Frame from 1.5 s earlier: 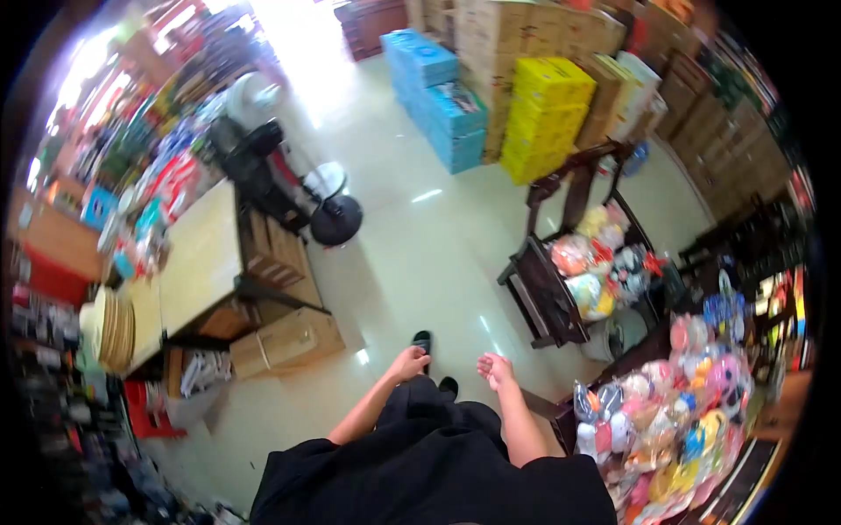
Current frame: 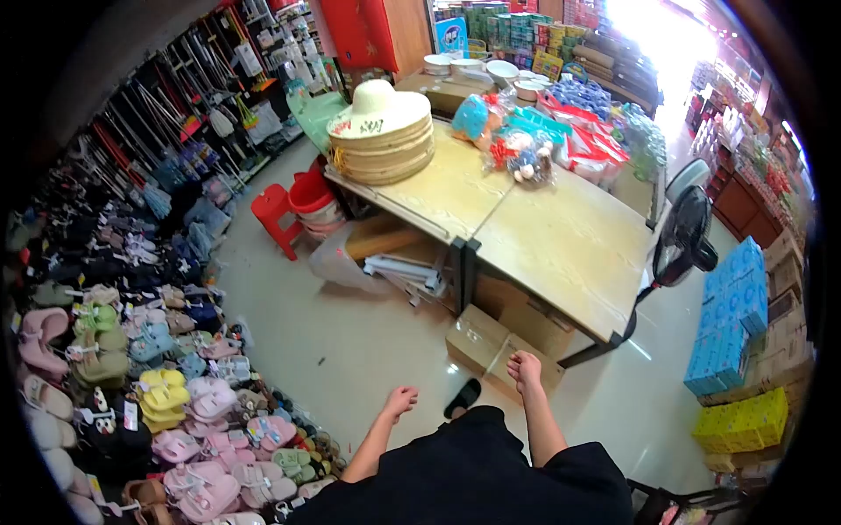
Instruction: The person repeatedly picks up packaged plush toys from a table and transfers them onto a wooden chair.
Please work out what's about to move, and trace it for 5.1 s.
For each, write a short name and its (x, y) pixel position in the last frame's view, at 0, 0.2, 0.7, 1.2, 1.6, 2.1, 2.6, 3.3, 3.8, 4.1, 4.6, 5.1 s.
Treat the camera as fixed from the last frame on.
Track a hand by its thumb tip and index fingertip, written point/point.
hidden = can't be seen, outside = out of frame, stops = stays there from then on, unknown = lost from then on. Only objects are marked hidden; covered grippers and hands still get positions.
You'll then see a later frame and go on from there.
bagged plush bear in blue outfit with red bow: (526, 157) (526, 157) (526, 157) (526, 157) (524, 160) (522, 178) (580, 247) (624, 477) outside outside outside (672, 515)
left hand: (416, 391)/(416, 392) (399, 366)/(399, 370) (434, 259)/(434, 261) (469, 195)/(469, 200) (502, 178)/(498, 183) (513, 190)/(511, 183) (557, 271)/(561, 248) (600, 475)/(611, 470) (643, 522)/(648, 519) outside outside (694, 516)/(695, 516)
right hand: (517, 353)/(516, 354) (499, 304)/(498, 302) (519, 241)/(523, 240) (534, 184)/(544, 187) (532, 167)/(553, 165) (519, 193)/(543, 184) (558, 282)/(595, 278) (582, 493)/(598, 517) outside outside outside outside

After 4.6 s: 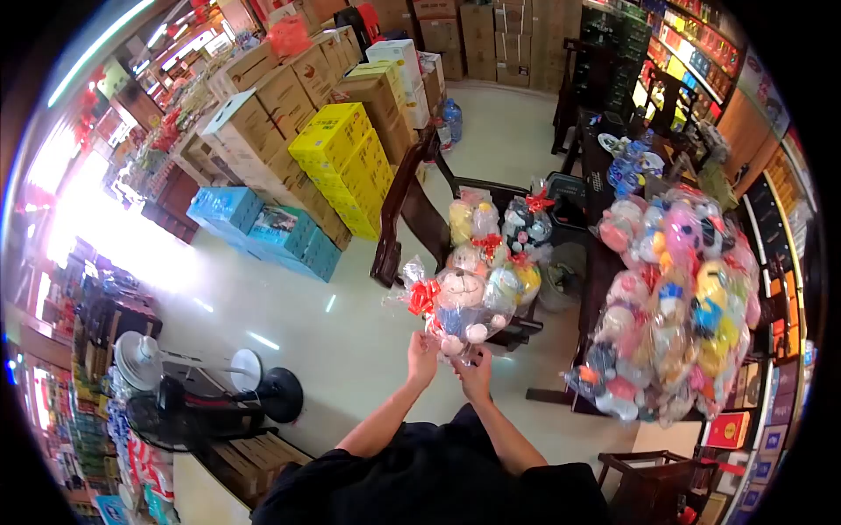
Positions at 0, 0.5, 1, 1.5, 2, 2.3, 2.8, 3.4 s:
bagged plush bear in blue outfit with red bow: (459, 307) (456, 277) (455, 302) (454, 299) (454, 299) (454, 299) hidden hidden
left hand: (436, 340)/(432, 338) (440, 274)/(439, 273) (445, 279)/(445, 286) (433, 314)/(429, 317) (380, 484)/(384, 482) outside outside outside
right hand: (455, 359)/(473, 348) (465, 288)/(470, 288) (470, 293)/(475, 298) (452, 303)/(458, 298) (364, 434)/(365, 422) (351, 509)/(351, 499) outside outside

